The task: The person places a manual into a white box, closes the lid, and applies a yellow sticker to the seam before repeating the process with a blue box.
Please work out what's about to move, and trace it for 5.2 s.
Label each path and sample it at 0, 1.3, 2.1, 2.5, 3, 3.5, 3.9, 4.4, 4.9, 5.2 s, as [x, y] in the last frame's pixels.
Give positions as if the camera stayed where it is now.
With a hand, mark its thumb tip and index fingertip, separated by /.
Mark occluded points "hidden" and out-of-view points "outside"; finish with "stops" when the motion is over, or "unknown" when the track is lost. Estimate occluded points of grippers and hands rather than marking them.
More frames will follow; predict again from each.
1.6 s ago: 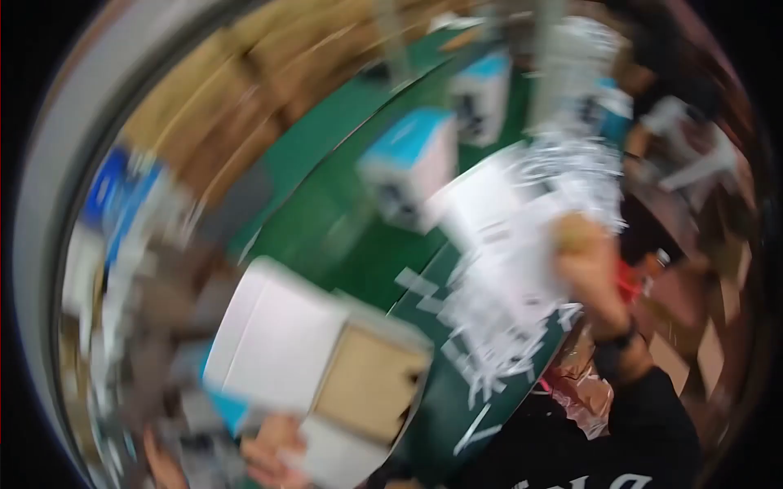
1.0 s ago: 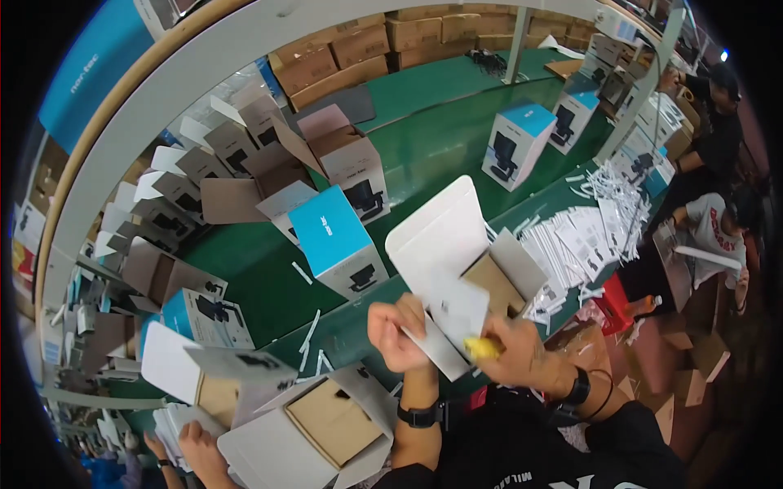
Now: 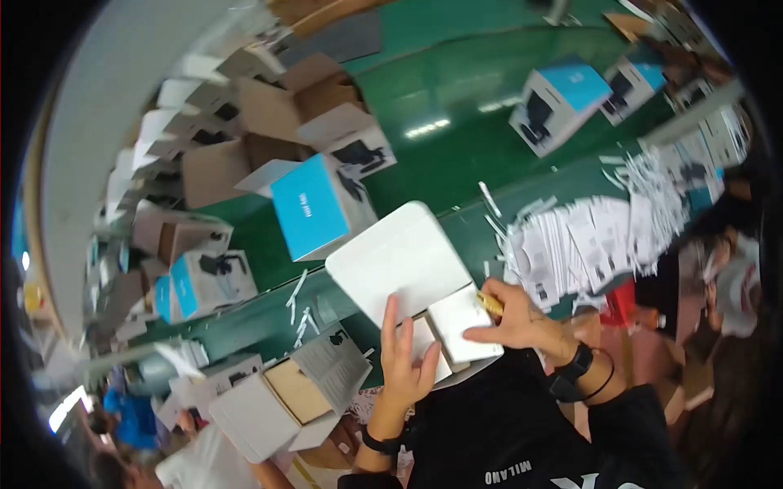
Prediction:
yellow utility knife: [489, 303] [551, 353] [540, 356] [545, 372] [493, 309] [527, 306] [515, 320] [521, 322] [508, 334] [515, 316]
white and blue product box: [440, 324] [488, 321] [503, 285] [493, 294] [464, 257] [440, 308] [441, 326] stops
left hand: [431, 348]/[405, 314] [476, 364]/[471, 363] [460, 354]/[444, 344] [442, 359]/[438, 368] [454, 353]/[439, 325] [461, 374]/[447, 331] [476, 367]/[459, 326] [474, 370]/[464, 327] stops
right hand: [469, 330]/[482, 306] [533, 370]/[539, 351] [521, 373]/[520, 351] [527, 392]/[523, 369] [494, 321]/[488, 292] [508, 330]/[505, 316] [514, 329]/[510, 307] [516, 331]/[513, 313] [492, 342]/[496, 324] [492, 333]/[498, 315]

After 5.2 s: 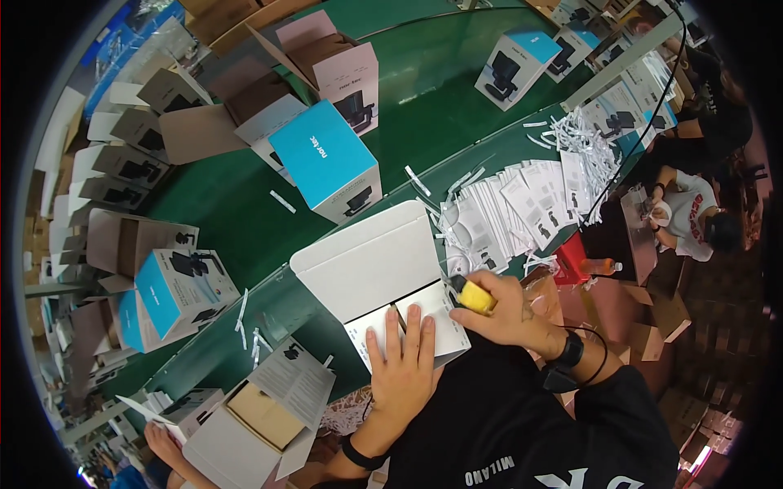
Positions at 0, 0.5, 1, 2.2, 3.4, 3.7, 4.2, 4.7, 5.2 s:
yellow utility knife: [473, 296] [485, 304] [470, 309] [392, 328] [424, 182] [478, 339] [479, 326] [487, 315] [528, 339]
white and blue product box: [398, 318] hidden hidden [407, 316] [392, 312] [407, 311] [419, 295] [425, 290] [388, 273]
right hand: [453, 318]/[456, 298] [479, 310]/[481, 299] [476, 313]/[475, 296] [401, 331]/[397, 314] [411, 205]/[397, 177] [468, 360]/[468, 332] [474, 340]/[481, 321] [476, 318]/[489, 294] [532, 374]/[515, 343]

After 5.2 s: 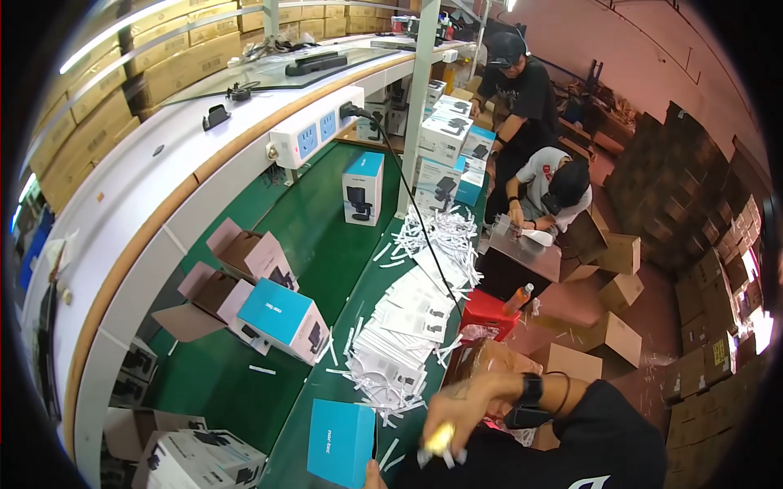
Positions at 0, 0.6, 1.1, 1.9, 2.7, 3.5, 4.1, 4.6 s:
yellow utility knife: [437, 440] [372, 442] [389, 451] [401, 448] [395, 456] [379, 292] hidden hidden
white and blue product box: [343, 443] [340, 459] [342, 459] [342, 460] [338, 453] [266, 444] outside [163, 457]
white and blue product box: [261, 259] [261, 259] [261, 259] [261, 259] [261, 259] [261, 259] [304, 225] [337, 202]
left hand: [374, 466]/[369, 455] outside [371, 486]/[346, 479] [385, 482]/[344, 461] [359, 476]/[338, 440] outside unknown
right hand: [456, 459]/[431, 448] [378, 458]/[353, 441] [387, 458]/[368, 450] [394, 438]/[375, 446] [381, 458]/[373, 457] [362, 299]/[356, 299] [252, 247]/[254, 234] [339, 163]/[339, 156]

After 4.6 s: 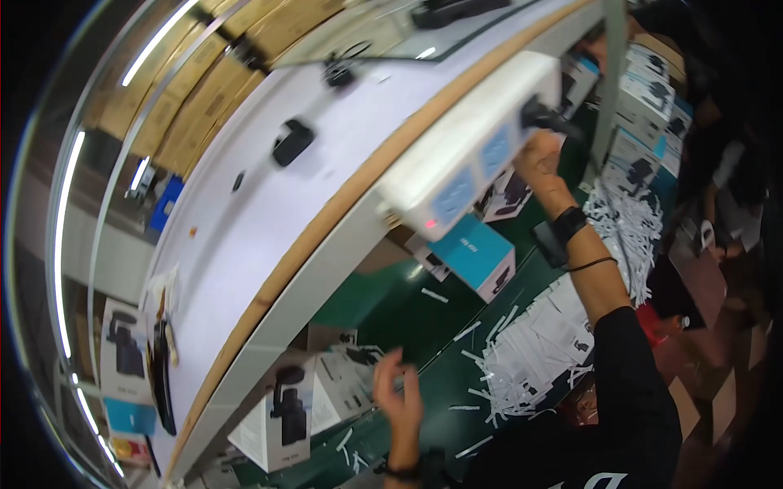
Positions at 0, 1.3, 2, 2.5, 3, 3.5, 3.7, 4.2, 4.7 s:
yellow utility knife: hidden [591, 220] [557, 333] hidden hidden hidden hidden [504, 261] [556, 241]
white and blue product box: [275, 416] [275, 416] [275, 416] [275, 416] [275, 416] [349, 408] [382, 396] [370, 323] [388, 302]
white and blue product box: hidden [437, 442] [489, 434] [485, 406] stops
white and blue product box: [504, 193] [573, 207] hidden hidden hidden hidden hidden [585, 199] [585, 199]
white and blue product box: hidden hidden [337, 433] [337, 433] [354, 416] [372, 384] [401, 378] [423, 317] [437, 304]
white and blue product box: [333, 389] [333, 389] [333, 389] [333, 389] [333, 389] [363, 393] [390, 383] hidden hidden
left hand: [399, 373]/[390, 360] [383, 451]/[376, 442] [411, 445]/[414, 434] [393, 455]/[391, 450] [337, 431]/[342, 420] [368, 398]/[371, 386] [382, 384]/[386, 372] [404, 326]/[417, 314] [422, 317]/[422, 313]
right hand: [506, 145]/[506, 136] [572, 216]/[575, 204] [545, 350]/[551, 330] [531, 335]/[536, 325] [533, 312]/[544, 308] [451, 352]/[452, 344] [483, 329]/[484, 321] [487, 265]/[494, 270] [534, 239]/[539, 245]

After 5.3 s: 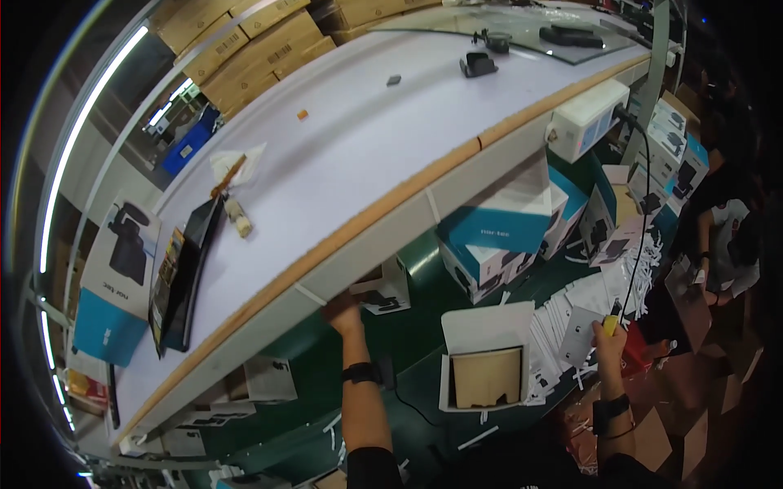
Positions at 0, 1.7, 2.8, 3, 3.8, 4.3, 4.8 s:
yellow utility knife: [609, 324] [538, 444] [534, 389] [530, 393] [551, 404] [469, 417] [451, 423]
white and blue product box: [487, 370] [512, 394] [474, 404] [476, 407] [477, 412] [489, 404] [465, 385]
white and blue product box: [379, 287] [363, 401] stops
left hand: [353, 282]/[351, 289] [465, 448]/[461, 454] [502, 432]/[489, 400] [504, 434]/[490, 402] [500, 437]/[499, 419] [508, 437]/[510, 430] [508, 425]/[513, 416]
right hand: [599, 329]/[601, 335] [514, 435]/[518, 430] [534, 394]/[538, 387] [531, 398]/[533, 399] [548, 417]/[552, 411] [468, 420]/[479, 411] [480, 426]/[479, 415]

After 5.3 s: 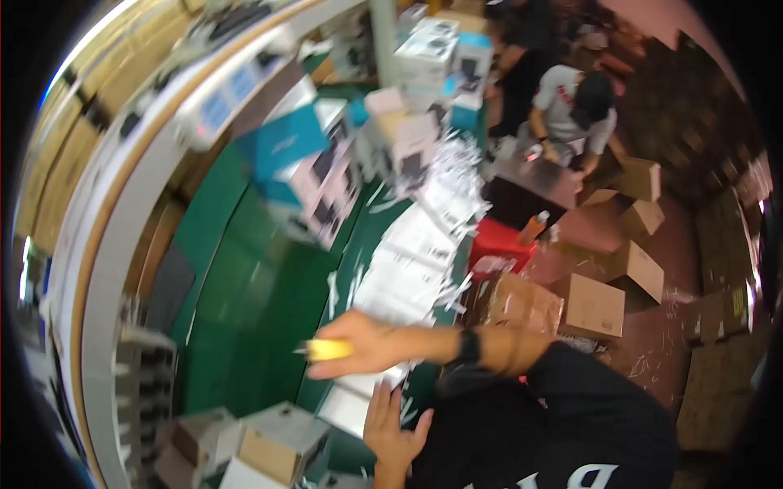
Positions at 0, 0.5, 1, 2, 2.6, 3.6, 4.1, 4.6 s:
yellow utility knife: [325, 350] [416, 387] [387, 386] [417, 376] [424, 381] [420, 391] [414, 290] [417, 287]
white and blue product box: [361, 397] [368, 389] [361, 387] [375, 397] [370, 392] [370, 385] [219, 318] [219, 310]
white label strip: hidden [385, 397] [369, 406] hidden hidden hidden hidden hidden
left hand: [415, 414]/[397, 398] [391, 402]/[395, 389] [387, 398]/[387, 381] [433, 440]/[424, 425] [391, 428]/[374, 415] [381, 409]/[345, 363] [243, 319]/[193, 317] [202, 390]/[190, 393]
right hand: [321, 375]/[324, 360] [415, 397]/[410, 379] [379, 394]/[376, 378] [417, 394]/[390, 378] [420, 388]/[397, 383] [409, 391]/[395, 385] [415, 304]/[404, 286] [420, 293]/[412, 277]

